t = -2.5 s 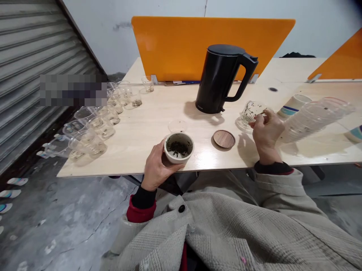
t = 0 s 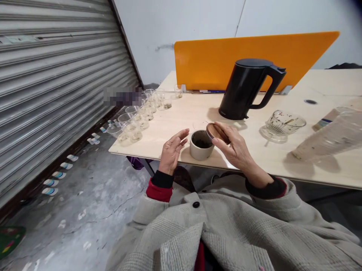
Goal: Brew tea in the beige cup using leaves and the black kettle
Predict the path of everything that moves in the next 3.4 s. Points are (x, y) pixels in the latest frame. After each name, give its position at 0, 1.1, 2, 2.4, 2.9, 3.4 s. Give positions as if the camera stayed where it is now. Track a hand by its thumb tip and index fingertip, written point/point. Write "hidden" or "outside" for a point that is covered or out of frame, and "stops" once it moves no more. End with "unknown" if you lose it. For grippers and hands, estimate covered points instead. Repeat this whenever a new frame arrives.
beige ceramic cup: (201, 147) (200, 146) (198, 147) (208, 149) (221, 115) (204, 109)
round wooden lid: (217, 134) (207, 136) (200, 140) (210, 141) (223, 106) (205, 102)
left hand: (182, 137)/(188, 131) (203, 157)/(188, 126) (206, 155)/(194, 131) (202, 157)/(190, 132) (198, 140)/(188, 124) (204, 139)/(194, 120)
right hand: (211, 138)/(211, 122) (200, 143)/(202, 125) (194, 151)/(194, 132) (206, 150)/(205, 131) (218, 111)/(223, 101) (201, 107)/(204, 101)

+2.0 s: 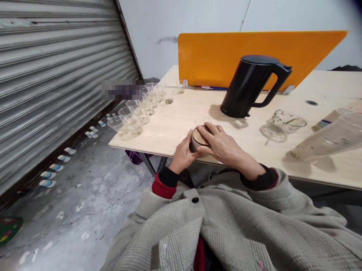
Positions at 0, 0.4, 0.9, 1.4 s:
beige ceramic cup: (200, 143) (210, 146) (224, 112) (206, 106)
round wooden lid: (203, 135) (214, 137) (228, 104) (209, 100)
left hand: (208, 151)/(196, 128) (203, 153)/(192, 129) (200, 136)/(189, 121) (206, 136)/(195, 117)
right hand: (195, 147)/(196, 128) (208, 146)/(207, 127) (221, 109)/(226, 98) (203, 104)/(207, 98)

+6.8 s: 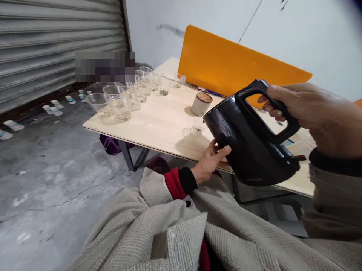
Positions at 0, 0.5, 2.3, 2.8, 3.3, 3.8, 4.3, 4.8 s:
black electric kettle: (246, 141) (249, 137) (243, 97) stops
left hand: (233, 145)/(228, 142) (242, 147)/(230, 132) (188, 129)/(183, 120) (188, 130)/(183, 121) (187, 130)/(182, 122) (188, 130)/(182, 121) (192, 134)/(190, 121) (189, 133)/(189, 121)
right hand: (265, 88)/(275, 109) (296, 96)/(298, 112) unknown

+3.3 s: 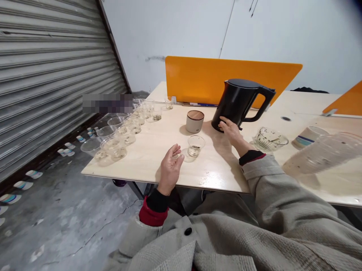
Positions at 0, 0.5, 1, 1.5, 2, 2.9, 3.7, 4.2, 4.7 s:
left hand: (184, 154)/(178, 145) (185, 154)/(179, 145) (191, 155)/(187, 141) (189, 155)/(185, 142) (183, 154)/(180, 145) stops
right hand: (219, 121)/(219, 117) (216, 137)/(214, 133) (202, 153)/(195, 143) (203, 154)/(197, 144) (203, 153)/(205, 145) stops

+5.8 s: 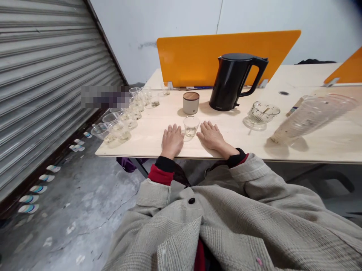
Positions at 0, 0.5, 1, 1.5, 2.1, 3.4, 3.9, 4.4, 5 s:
long golden spoon: (265, 111) (265, 111) (265, 110) (265, 107) (196, 121) (204, 114) (263, 105) (264, 107) (263, 110)
right hand: (198, 133)/(201, 124) (198, 133)/(201, 125) (258, 111)/(279, 100) (273, 100)/(264, 100) (196, 112)/(198, 119) (218, 103)/(214, 109) (278, 99)/(270, 100) (265, 107)/(273, 99) (193, 136)/(196, 126)

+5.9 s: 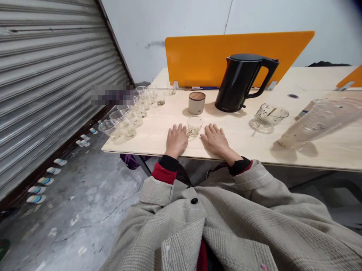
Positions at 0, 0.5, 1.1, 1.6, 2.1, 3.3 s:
clear plastic cup: (194, 126) (194, 126) (194, 126) (194, 127) hidden (155, 105)

